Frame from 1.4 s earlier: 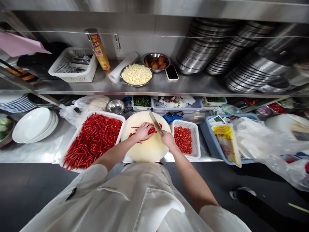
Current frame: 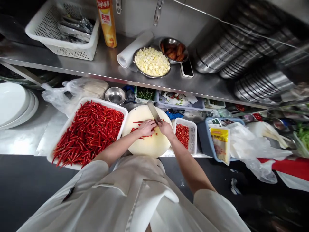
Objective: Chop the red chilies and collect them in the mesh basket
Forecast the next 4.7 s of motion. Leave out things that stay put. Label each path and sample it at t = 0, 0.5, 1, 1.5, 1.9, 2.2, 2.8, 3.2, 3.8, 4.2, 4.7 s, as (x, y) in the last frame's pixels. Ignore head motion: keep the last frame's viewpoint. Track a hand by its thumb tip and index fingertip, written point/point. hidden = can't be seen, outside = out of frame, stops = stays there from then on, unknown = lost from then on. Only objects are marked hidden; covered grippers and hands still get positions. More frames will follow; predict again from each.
steel cleaver: (154, 112) (155, 113) (152, 114) (151, 116) (150, 118) (151, 118) (150, 118) (150, 119) (147, 118) (149, 117) (158, 122)
left hand: (154, 132)/(156, 129) (155, 130)/(157, 127) (153, 136)/(155, 131) (152, 136)/(153, 132) (151, 136)/(153, 132) (151, 136)/(151, 133) (150, 136)/(150, 132) (150, 136)/(150, 132) (149, 136)/(149, 133) (149, 135)/(149, 130) (155, 133)/(154, 123)
right hand: (159, 124)/(160, 126) (160, 123)/(161, 126) (158, 125)/(159, 127) (158, 128)/(159, 128) (156, 129)/(157, 130) (156, 131)/(157, 132) (154, 130)/(156, 131) (154, 129)/(155, 130) (153, 129)/(153, 131) (154, 128)/(153, 129) (163, 133)/(163, 135)

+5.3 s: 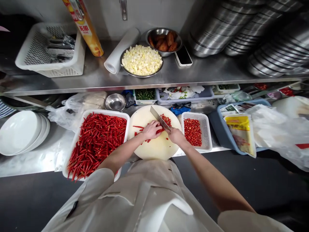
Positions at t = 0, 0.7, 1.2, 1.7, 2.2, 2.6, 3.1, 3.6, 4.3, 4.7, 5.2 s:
steel cleaver: (160, 119) (157, 115) (157, 117) (157, 117) (156, 117) (154, 116) (161, 121) (157, 123) (153, 116) (160, 119) (163, 119)
left hand: (161, 131)/(162, 128) (162, 135)/(161, 131) (160, 134)/(161, 131) (159, 134)/(160, 131) (158, 134)/(159, 133) (157, 135)/(159, 133) (157, 131)/(158, 124) (157, 136)/(159, 134) (154, 135)/(156, 134) (161, 142)/(155, 128) (162, 134)/(163, 128)
right hand: (166, 128)/(167, 129) (165, 125)/(166, 127) (164, 127)/(166, 129) (163, 128)/(165, 130) (161, 129)/(163, 130) (160, 129)/(162, 131) (167, 133)/(166, 134) (164, 133)/(164, 135) (159, 132)/(161, 132) (166, 129)/(167, 131) (170, 130)/(170, 132)

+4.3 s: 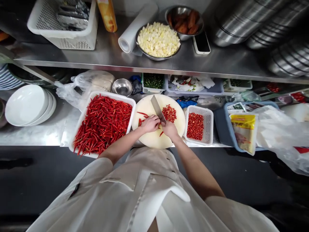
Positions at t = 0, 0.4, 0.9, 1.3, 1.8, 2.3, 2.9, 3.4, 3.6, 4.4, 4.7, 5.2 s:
steel cleaver: (158, 109) (165, 112) (167, 112) (164, 110) (163, 112) (161, 111) (159, 110) (159, 110) (158, 113) (156, 112) (165, 113) (160, 111)
bunch of whole red chilies: (154, 124) (154, 127) (160, 124) (160, 124) (158, 126) (158, 127) (156, 127) (155, 126) (154, 130) (152, 131) (156, 125) (155, 128)
left hand: (157, 127)/(159, 127) (163, 134)/(159, 120) (165, 127)/(166, 121) (164, 127)/(165, 124) (163, 128)/(163, 125) (162, 129)/(163, 126) (159, 129)/(161, 127) (158, 129)/(160, 127) (158, 130)/(160, 128) (155, 132)/(157, 130) (160, 127)/(161, 126) (160, 129)/(160, 127)
right hand: (163, 124)/(163, 125) (170, 123)/(169, 125) (173, 124)/(172, 126) (171, 122)/(171, 124) (168, 122)/(169, 124) (166, 123)/(167, 124) (165, 124)/(166, 125) (163, 125)/(165, 126) (160, 127)/(163, 125) (160, 126)/(160, 128) (169, 125)/(169, 126) (165, 123)/(166, 125)

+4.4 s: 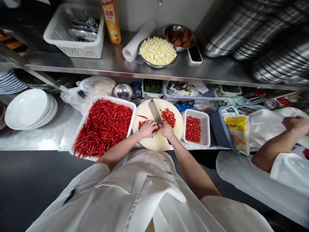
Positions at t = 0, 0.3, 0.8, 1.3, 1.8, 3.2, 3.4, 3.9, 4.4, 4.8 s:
steel cleaver: (155, 112) (165, 113) (160, 111) (157, 111) (155, 114) (185, 122) stops
bunch of whole red chilies: (152, 130) (156, 124) (155, 127) (154, 128) stops
left hand: (156, 132)/(157, 130) (160, 127)/(161, 126) (160, 129)/(160, 127) (158, 130)/(158, 128) (156, 131)/(158, 129) (164, 122)/(166, 122) (164, 123)/(165, 123) (162, 122)/(163, 123) (173, 106)/(174, 107) (163, 123)/(164, 123)
right hand: (160, 125)/(160, 127) (169, 124)/(168, 126) (165, 123)/(166, 125) (163, 125)/(164, 127) (161, 127)/(162, 129) (183, 135)/(179, 138) stops

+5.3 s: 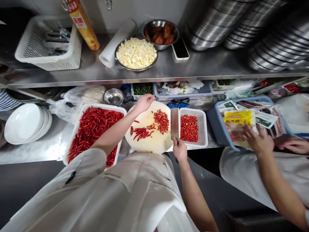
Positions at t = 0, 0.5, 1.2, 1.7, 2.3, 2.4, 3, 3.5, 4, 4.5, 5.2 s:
steel cleaver: (175, 124) (152, 125) (145, 114) (155, 116) (154, 122) (154, 122) (147, 116) (147, 117) (153, 117) (169, 124) (173, 126)
bunch of whole red chilies: (141, 133) (142, 133) (144, 133) (148, 129) (148, 130) (149, 132) (147, 133) stops
left hand: (153, 98)/(154, 100) (147, 134)/(145, 128) (145, 131)/(147, 128) (152, 133)/(150, 123) (151, 132)/(152, 130) (152, 133)/(153, 131) (150, 135)/(151, 132) (149, 135)/(149, 133) (139, 127)/(141, 126) (145, 129)/(144, 128) (160, 97)/(160, 92)
right hand: (175, 139)/(173, 140) (158, 138)/(158, 141) (151, 126)/(152, 128) (160, 129)/(161, 131) (162, 134)/(162, 136) (160, 133)/(161, 135) (154, 129)/(156, 130) (152, 129)/(154, 130) (156, 131)/(156, 134) (168, 139)/(166, 140) (169, 139)/(165, 142)

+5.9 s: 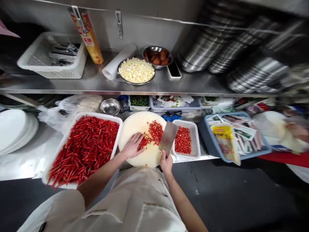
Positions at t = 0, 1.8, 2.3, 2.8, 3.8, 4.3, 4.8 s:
steel cleaver: (168, 137) hidden hidden hidden (142, 126) (139, 127) (138, 125)

